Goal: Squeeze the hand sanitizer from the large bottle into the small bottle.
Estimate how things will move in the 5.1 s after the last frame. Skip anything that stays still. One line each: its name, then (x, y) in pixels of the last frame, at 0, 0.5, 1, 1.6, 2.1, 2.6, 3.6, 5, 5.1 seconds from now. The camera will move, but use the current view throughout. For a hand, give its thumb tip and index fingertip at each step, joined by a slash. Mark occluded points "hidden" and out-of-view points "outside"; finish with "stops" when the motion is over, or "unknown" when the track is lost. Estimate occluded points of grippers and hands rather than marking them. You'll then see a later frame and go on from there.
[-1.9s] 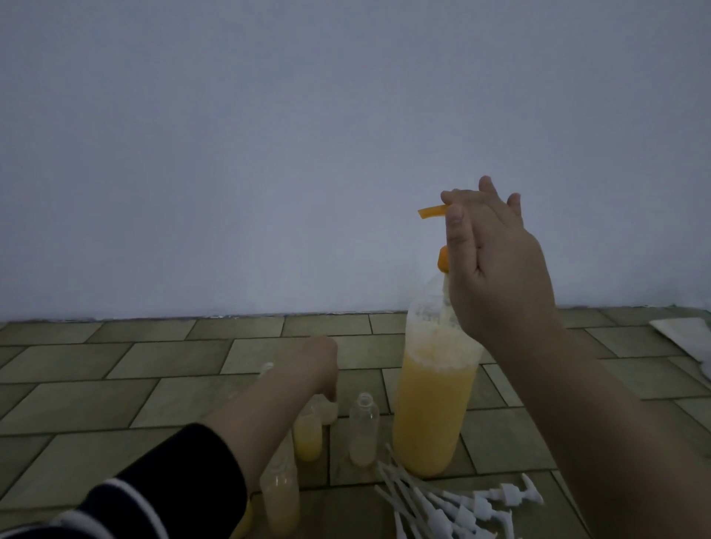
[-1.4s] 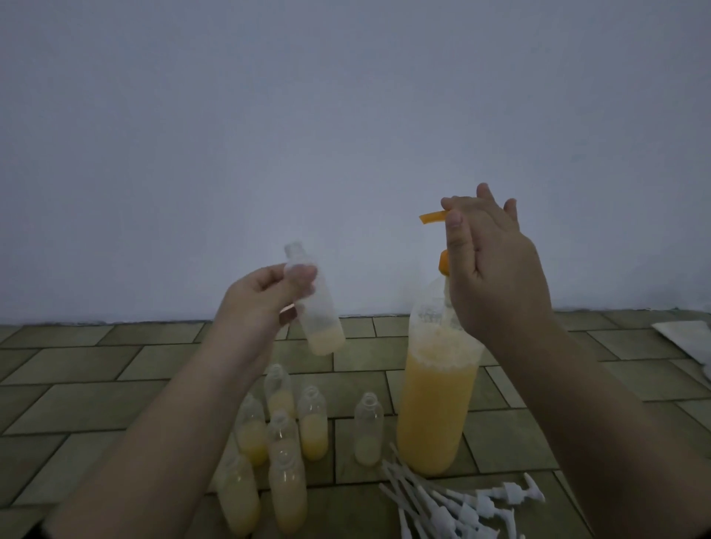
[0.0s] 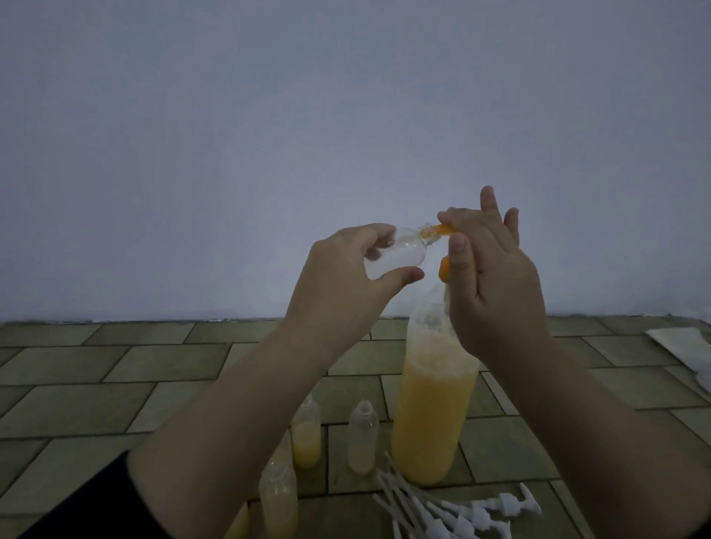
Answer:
small clear plastic bottle: (389, 251) (397, 245) (402, 248) (400, 258) (397, 255) (405, 253) (401, 255) (406, 263) (406, 259)
left hand: (425, 264)/(395, 217) (426, 257)/(400, 208) (429, 258)/(404, 212) (429, 269)/(407, 227) (426, 267)/(405, 224) (434, 265)/(415, 225) (429, 263)/(407, 215) (435, 268)/(412, 228) (437, 266)/(414, 225)

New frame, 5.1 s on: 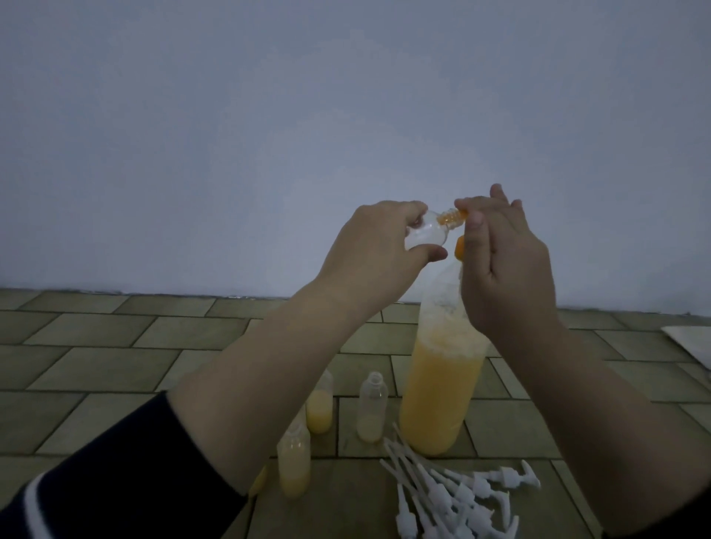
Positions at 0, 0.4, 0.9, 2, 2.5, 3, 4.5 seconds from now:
small clear plastic bottle: (423, 231) (423, 235) (394, 237) (320, 365) (321, 352) (321, 352) hidden
small clear plastic bottle: (372, 408) (372, 408) (372, 408) (372, 408) (376, 431) (379, 398) (419, 226)
left hand: (453, 241)/(432, 203) (448, 248)/(431, 209) (414, 252)/(397, 216) (340, 349)/(333, 321) (395, 399)/(392, 354) (383, 376)/(379, 351) (435, 239)/(419, 201)
right hand: (483, 212)/(460, 205) (476, 224)/(459, 212) (485, 197)/(458, 194) (488, 200)/(460, 197) (487, 199)/(464, 188) (492, 203)/(466, 189) (477, 206)/(459, 193)

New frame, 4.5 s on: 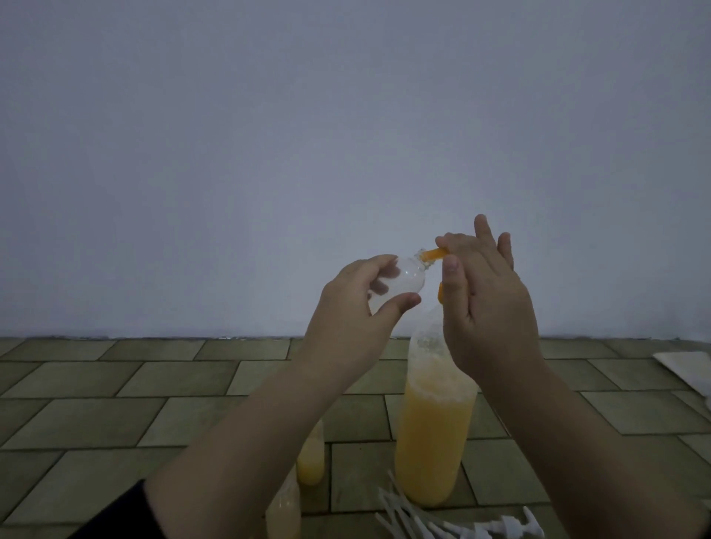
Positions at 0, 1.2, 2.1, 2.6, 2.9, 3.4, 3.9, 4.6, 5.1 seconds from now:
right hand: (454, 256)/(438, 240) (450, 271)/(436, 254) (453, 272)/(439, 254) (452, 266)/(433, 251) (458, 262)/(439, 248) (455, 268)/(439, 253) (461, 271)/(443, 257) (466, 257)/(446, 242) (458, 255)/(440, 243)

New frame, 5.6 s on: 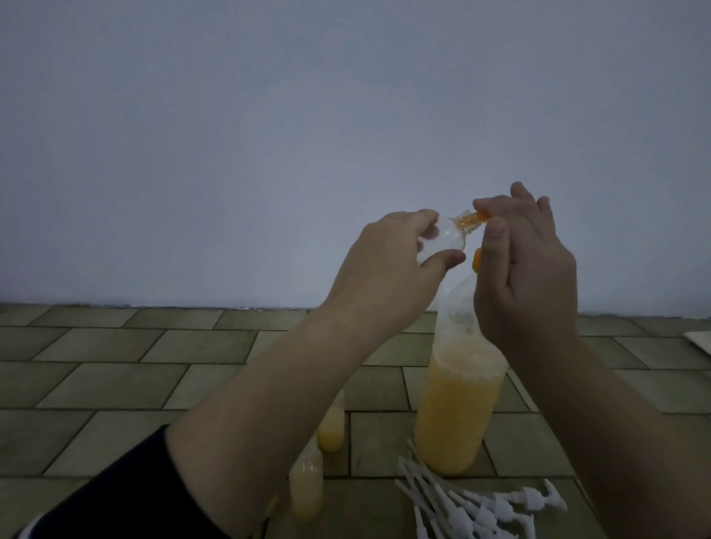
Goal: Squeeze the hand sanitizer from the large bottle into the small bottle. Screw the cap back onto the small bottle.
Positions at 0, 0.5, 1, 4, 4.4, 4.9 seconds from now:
small clear plastic bottle: (442, 238) (441, 239) (445, 243) (357, 390) (328, 387) (335, 398)
white pump cap with tube: hidden hidden hidden (423, 534) (494, 424) (492, 318)
left hand: (466, 244)/(441, 202) (464, 246)/(441, 203) (468, 253)/(444, 205) (371, 378)/(357, 349) (341, 341)/(344, 348) (351, 386)/(362, 351)
right hand: (505, 218)/(481, 203) (501, 221)/(483, 203) (501, 228)/(484, 209) (398, 511)/(406, 492) (479, 477)/(489, 411) (499, 324)/(480, 302)

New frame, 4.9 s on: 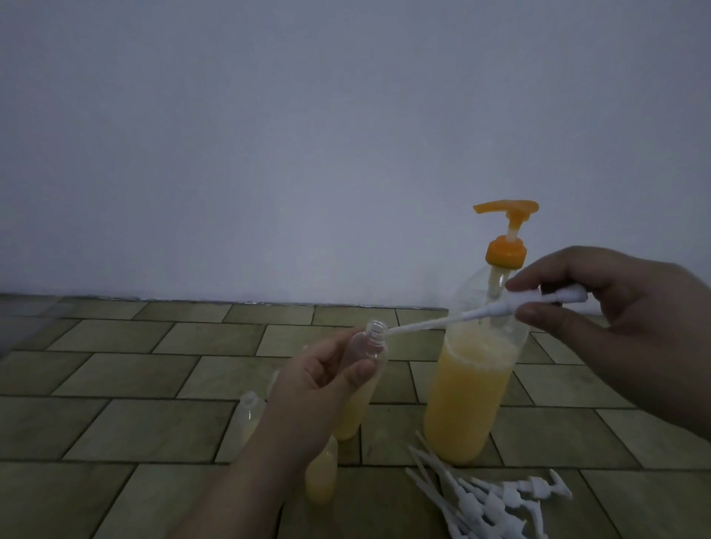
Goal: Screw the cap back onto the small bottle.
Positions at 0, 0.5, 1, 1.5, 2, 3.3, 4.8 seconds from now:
small clear plastic bottle: (359, 381) (384, 383) (396, 400) (402, 404) (401, 404) (391, 411) (380, 434)
white pump cap with tube: (518, 302) (458, 300) (406, 323) (415, 323) (414, 331) (407, 347) (384, 398)
left hand: (375, 370)/(383, 338) (404, 377)/(406, 334) (406, 370)/(408, 338) (414, 370)/(415, 340) (413, 363)/(418, 342) (409, 380)/(401, 341) (343, 448)/(322, 389)
right hand: (525, 307)/(505, 288) (443, 322)/(426, 289) (400, 341)/(404, 282) (412, 337)/(425, 257) (422, 332)/(417, 275) (399, 354)/(399, 312) (457, 503)/(468, 499)

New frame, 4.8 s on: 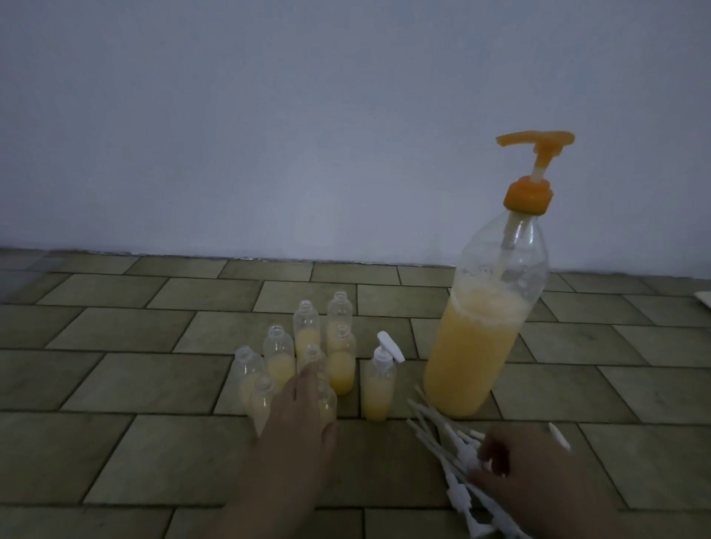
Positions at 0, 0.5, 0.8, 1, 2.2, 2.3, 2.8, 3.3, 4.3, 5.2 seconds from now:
small clear plastic bottle: (324, 409) (332, 414) (337, 417) (344, 423) (339, 410) (344, 407) (356, 409) (354, 405) (346, 414) (337, 408)
white pump cap with tube: (469, 456) (461, 441) (457, 434) (461, 417) (387, 341) (368, 355) (367, 326) (364, 321) (365, 322) (360, 325)

